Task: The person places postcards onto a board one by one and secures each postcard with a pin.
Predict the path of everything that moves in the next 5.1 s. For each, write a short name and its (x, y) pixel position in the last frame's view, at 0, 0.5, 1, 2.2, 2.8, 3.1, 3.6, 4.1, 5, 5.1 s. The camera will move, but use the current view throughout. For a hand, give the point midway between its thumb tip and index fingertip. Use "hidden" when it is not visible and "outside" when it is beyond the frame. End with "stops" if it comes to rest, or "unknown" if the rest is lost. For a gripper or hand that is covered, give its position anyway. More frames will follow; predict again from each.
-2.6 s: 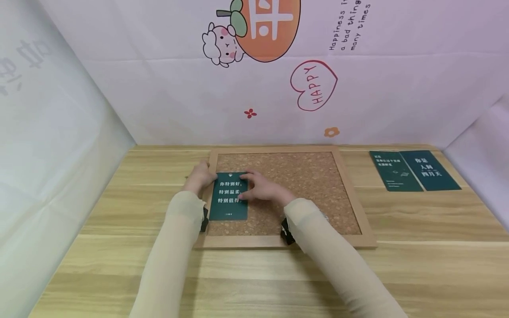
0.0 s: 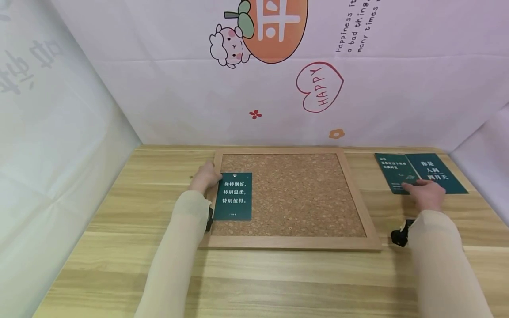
dark green postcard with small white text and a planet drawing: (399, 172) (398, 173) (397, 174) (399, 173) (400, 174) (402, 174) (403, 173) (395, 168) (365, 157) (361, 158)
right hand: (418, 183) (417, 186) (415, 185) (414, 184) (413, 184) (414, 184) (414, 179) (408, 168) (379, 155) (372, 155)

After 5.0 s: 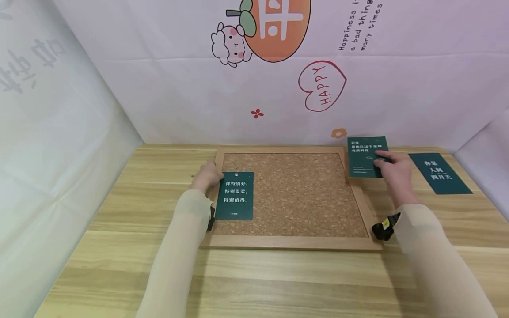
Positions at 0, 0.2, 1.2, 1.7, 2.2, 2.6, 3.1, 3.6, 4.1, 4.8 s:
dark green postcard with small white text and a planet drawing: (368, 157) (364, 157) (311, 174) (290, 184) (281, 187) (279, 192) stops
right hand: (382, 154) (375, 155) (318, 172) (297, 181) (287, 185) stops

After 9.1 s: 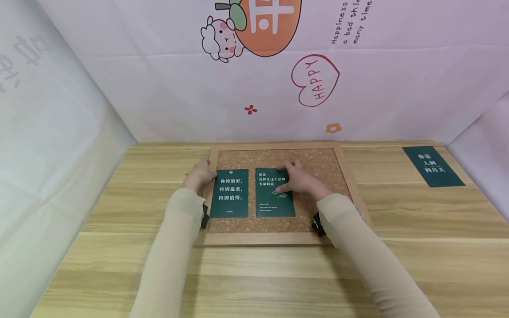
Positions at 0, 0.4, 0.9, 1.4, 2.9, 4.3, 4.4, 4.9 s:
left hand: (216, 165) (217, 165) (216, 166) (203, 160) (191, 173) (195, 183) stops

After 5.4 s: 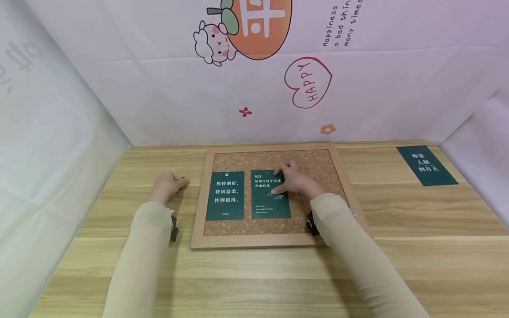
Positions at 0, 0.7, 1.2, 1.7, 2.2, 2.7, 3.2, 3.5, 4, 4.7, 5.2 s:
small metal pushpin: hidden (184, 192) (184, 193) (186, 189) (189, 186) (191, 182) (201, 172) (214, 165) (245, 164) (262, 168) (269, 171)
left hand: (188, 186) (190, 183) (197, 188) (194, 192) (192, 190) (194, 181) (206, 173) (219, 165) (250, 163) (267, 168) (274, 170)

